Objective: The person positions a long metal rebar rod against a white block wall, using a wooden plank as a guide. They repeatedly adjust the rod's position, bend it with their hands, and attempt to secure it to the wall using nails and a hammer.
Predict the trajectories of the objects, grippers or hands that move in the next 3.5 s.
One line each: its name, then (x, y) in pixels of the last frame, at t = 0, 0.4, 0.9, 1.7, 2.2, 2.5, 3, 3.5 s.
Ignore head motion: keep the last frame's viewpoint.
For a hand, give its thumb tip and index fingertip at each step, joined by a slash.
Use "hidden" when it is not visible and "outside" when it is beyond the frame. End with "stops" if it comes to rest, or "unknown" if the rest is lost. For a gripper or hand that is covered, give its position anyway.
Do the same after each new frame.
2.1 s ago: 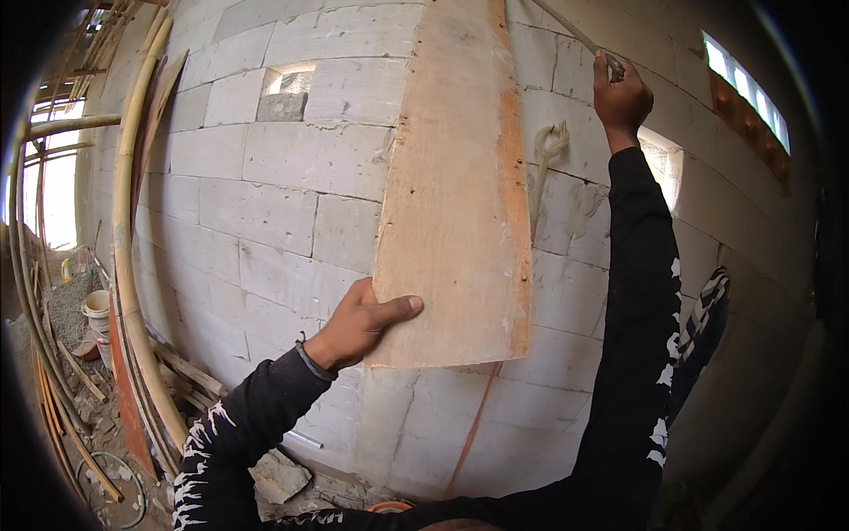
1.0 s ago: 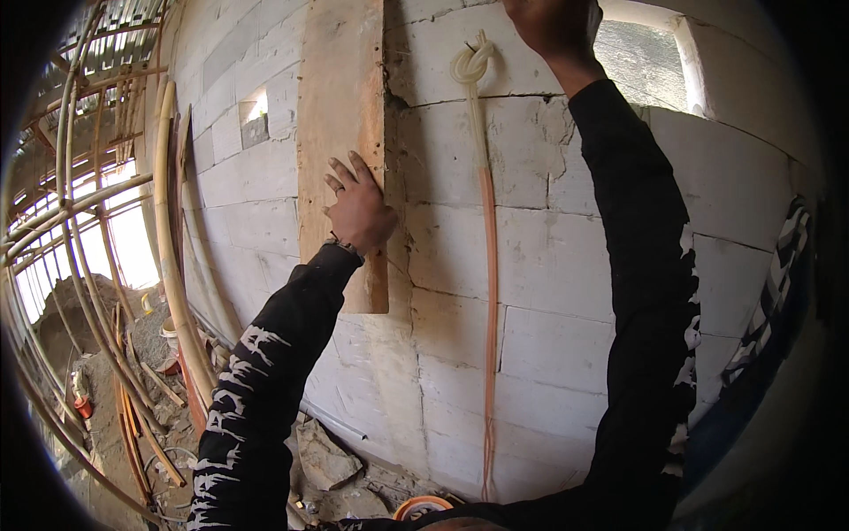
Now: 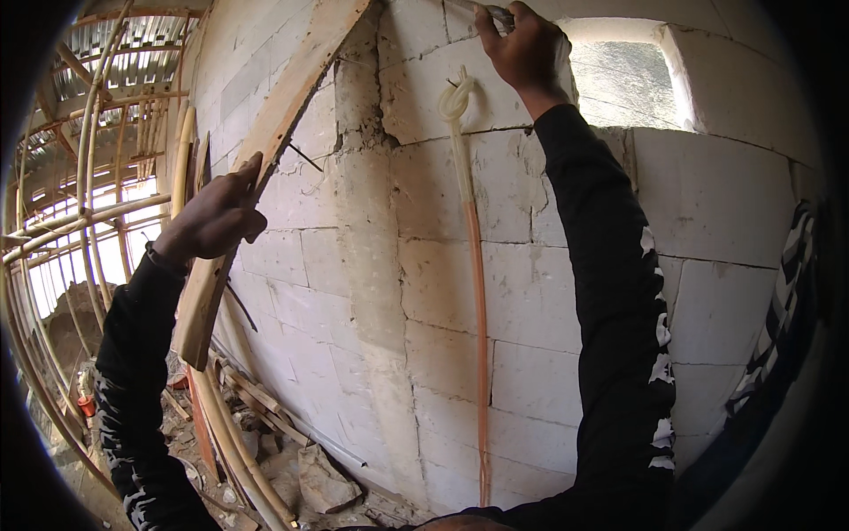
plywood plank with nails: (272, 133) (287, 161) (303, 169) (238, 166) (209, 164) (207, 147) (225, 121) (151, 150)
metal rebar pry rod: (475, 8) (448, 25) (420, 45) (401, 10) (405, 22) (407, 31) (412, 49) (381, 277)
left hand: (256, 225)/(256, 160) (286, 235)/(277, 167) (312, 243)/(297, 177) (233, 232)/(240, 173) (193, 238)/(202, 185) (186, 244)/(193, 186) (186, 232)/(186, 220) (117, 215)/(113, 213)
right hand: (482, 9)/(503, 22) outside/(517, 13) (435, 75)/(453, 87) (411, 23)/(435, 31) outside outside (478, 53)/(503, 77) (533, 324)/(537, 349)

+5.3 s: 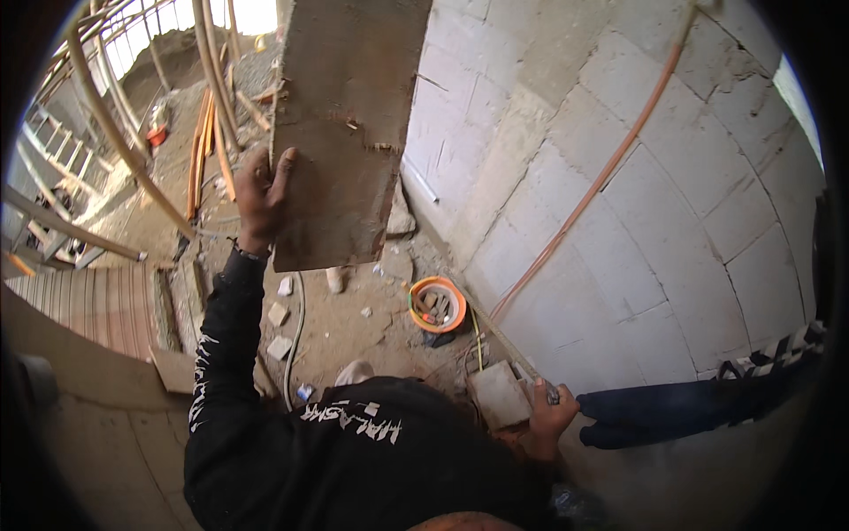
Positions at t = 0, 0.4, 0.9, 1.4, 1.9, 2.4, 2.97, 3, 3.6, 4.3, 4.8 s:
plywood plank with nails: (348, 100) (236, 213) (239, 288) (255, 329) (246, 336) (237, 319) (243, 279) (244, 280) (225, 265) (176, 224) (153, 175)
metal rebar pry rod: (507, 345) (468, 339) (431, 318) (445, 334) (439, 294) (416, 211) (414, 246) (414, 248) (412, 280) hidden hidden
left hand: (290, 148)/(275, 168) (204, 282)/(198, 303) (228, 330)/(219, 345) (243, 369)/(234, 383) (238, 390)/(231, 403) (211, 364)/(200, 379) (220, 304)/(210, 322) (219, 303)/(210, 322) (197, 278)/(186, 295) (145, 211)/(138, 218) (115, 113)/(114, 105)
right hand: (542, 380)/(549, 401) (510, 352)/(524, 365) (472, 328)/(483, 339) (483, 345)/(490, 351) (478, 304)/(478, 318) (431, 202)/(438, 215) (453, 200)/(457, 200) (451, 202)/(456, 201) (419, 264)/(426, 265) (214, 215)/(214, 242) (173, 178)/(172, 182)

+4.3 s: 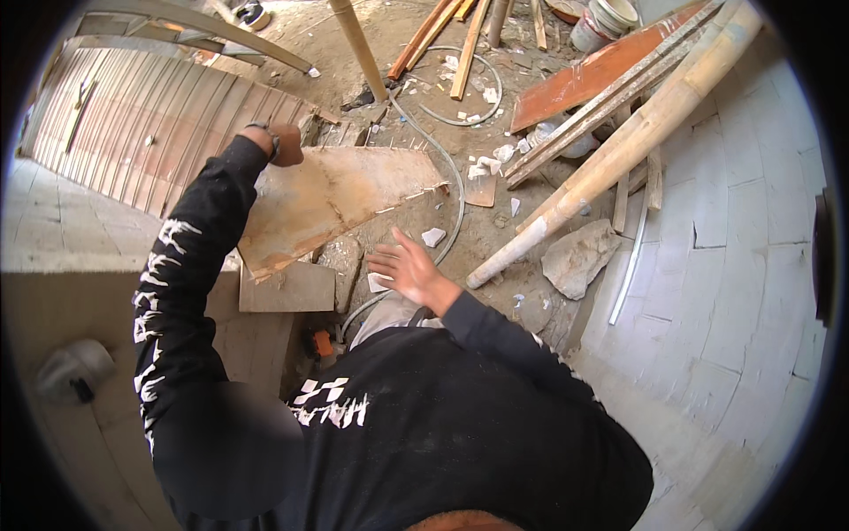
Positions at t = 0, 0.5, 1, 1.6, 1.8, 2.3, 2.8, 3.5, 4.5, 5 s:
plywood plank with nails: (338, 196) (334, 96) outside outside outside outside (623, 11) (577, 10) hidden hidden
left hand: (296, 153)/(283, 149) (233, 10)/outside outside outside outside outside (368, 10)/(368, 15) (351, 19)/(351, 21) (292, 22)/(294, 26) (280, 16)/(289, 19)
right hand: (397, 234)/(378, 250) (368, 124)/(364, 126) (425, 13)/(416, 13) outside (562, 2)/outside (578, 9)/(580, 6) (619, 15)/(624, 20) (493, 17)/(490, 17) outside outside

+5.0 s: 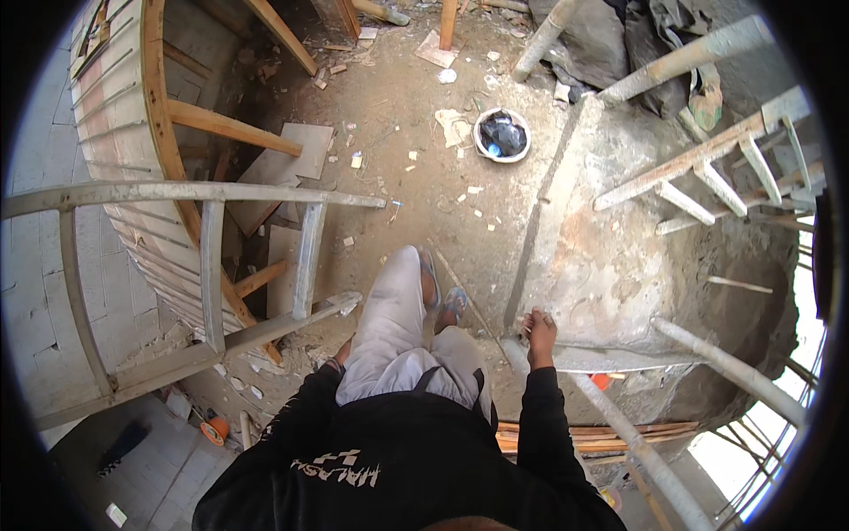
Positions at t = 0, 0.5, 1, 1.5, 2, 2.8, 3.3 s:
left hand: (353, 334)/(361, 335) outside outside outside outside (244, 8)/(245, 12) (372, 165)/(370, 176)
right hand: (532, 311)/(528, 314) (423, 91)/(424, 97) (392, 7)/(391, 14) outside outside (385, 7)/(396, 11) (454, 77)/(450, 80)

